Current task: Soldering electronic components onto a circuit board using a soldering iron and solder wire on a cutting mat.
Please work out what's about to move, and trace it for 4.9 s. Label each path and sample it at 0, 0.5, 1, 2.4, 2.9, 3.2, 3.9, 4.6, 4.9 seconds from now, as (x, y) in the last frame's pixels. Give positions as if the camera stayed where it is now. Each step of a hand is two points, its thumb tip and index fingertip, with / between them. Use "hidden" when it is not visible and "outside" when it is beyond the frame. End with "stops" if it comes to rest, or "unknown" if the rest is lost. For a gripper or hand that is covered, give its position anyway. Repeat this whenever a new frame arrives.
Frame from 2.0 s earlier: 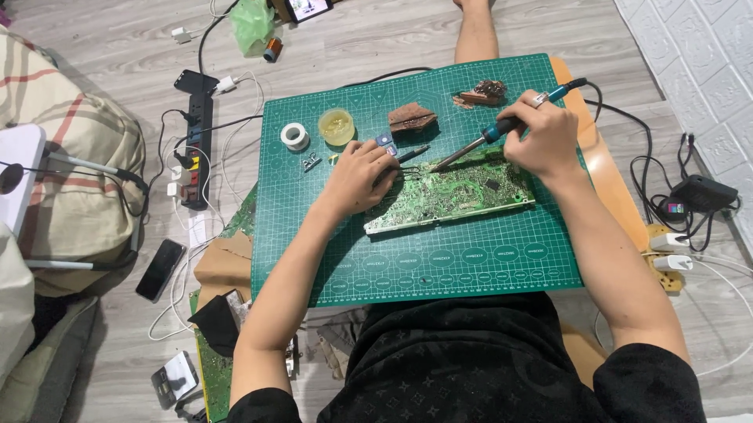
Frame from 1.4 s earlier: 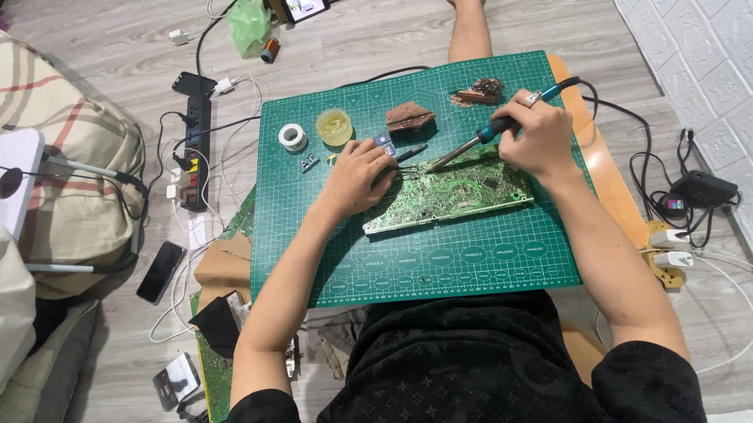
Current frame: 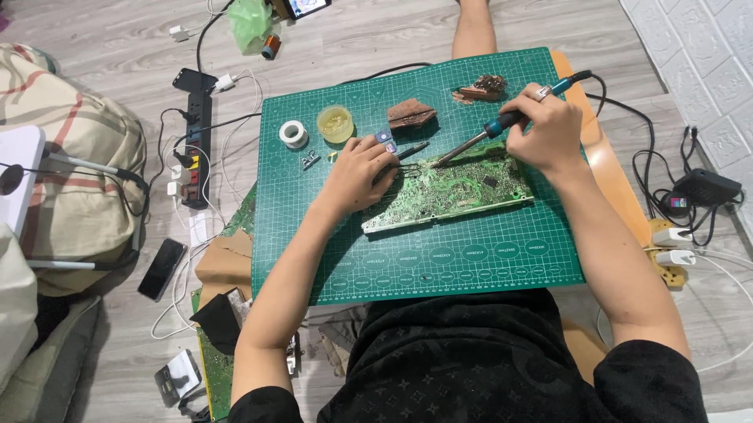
thin metal tweezers: (405, 167) (404, 167) (403, 167) (403, 167) (405, 168) (404, 168) (388, 169) (389, 178) (393, 182)
left hand: (395, 169)/(392, 165) (395, 169)/(393, 166) (395, 170)/(393, 166) (395, 170)/(394, 165) (397, 172)/(395, 165) (395, 172)/(394, 166) (378, 169)/(378, 161) (381, 183)/(385, 176) (386, 186)/(389, 182)

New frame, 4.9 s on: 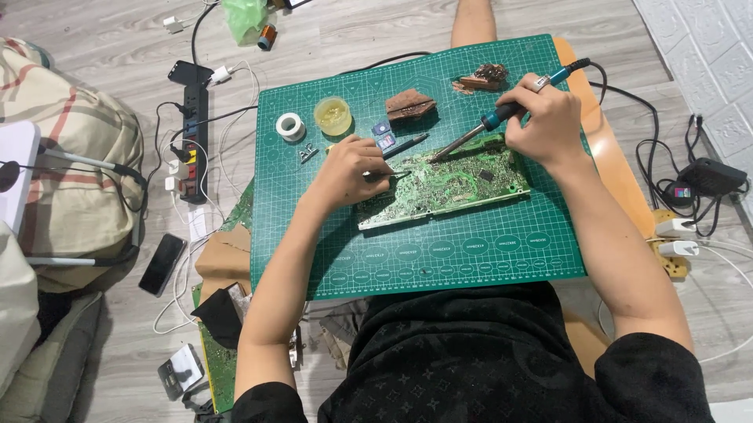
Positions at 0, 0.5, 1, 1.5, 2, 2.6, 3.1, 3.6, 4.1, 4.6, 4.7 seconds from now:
thin metal tweezers: (392, 175) (397, 172) (401, 168) (404, 166) (402, 166) (389, 155) stops
left hand: (384, 178)/(387, 175) (393, 175)/(398, 171) (394, 170)/(398, 164) (395, 168)/(398, 162) (395, 170)/(401, 163) (383, 158)/(382, 153) stops

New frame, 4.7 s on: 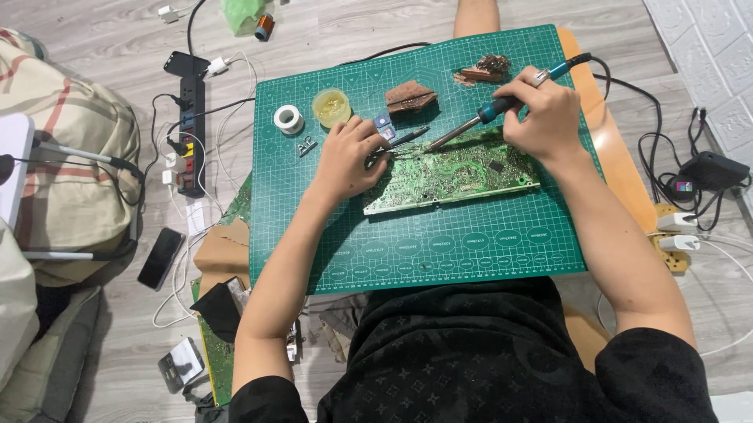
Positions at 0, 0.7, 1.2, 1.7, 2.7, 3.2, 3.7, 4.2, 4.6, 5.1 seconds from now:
teal-handled soldering iron: (504, 105) (504, 105) (507, 104) (509, 103) (511, 99) (516, 92) (509, 102) (510, 102) (508, 103) (516, 96)
right hand: (514, 103)/(498, 96) (515, 104)/(498, 97) (517, 104)/(500, 96) (521, 102)/(502, 94) (521, 97)/(501, 87) (529, 98)/(508, 85) (523, 106)/(502, 96) (525, 108)/(503, 93) (522, 111)/(502, 94) (529, 105)/(506, 90)

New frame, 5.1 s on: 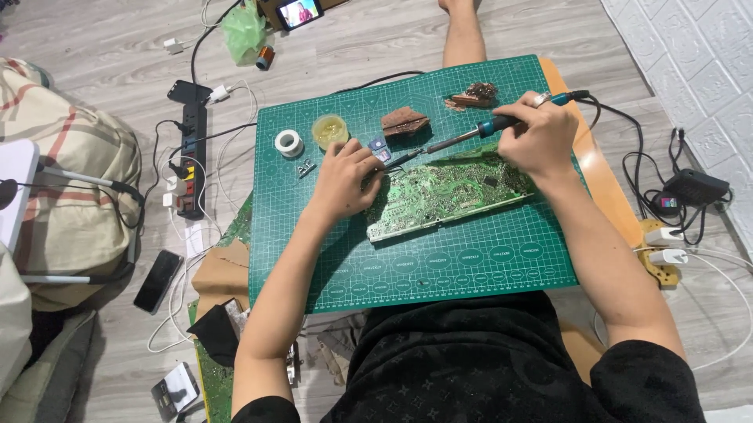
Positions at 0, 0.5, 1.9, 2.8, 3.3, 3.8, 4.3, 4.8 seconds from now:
teal-handled soldering iron: (504, 122) (496, 129) (486, 133) (486, 132) (485, 131) (485, 132) (484, 131) (492, 128)
right hand: (516, 130)/(494, 117) (509, 136)/(491, 123) (482, 146)/(479, 130) (481, 144)/(480, 130) (480, 145)/(481, 128) (479, 145)/(481, 128) (479, 144)/(481, 128) (491, 142)/(485, 126)

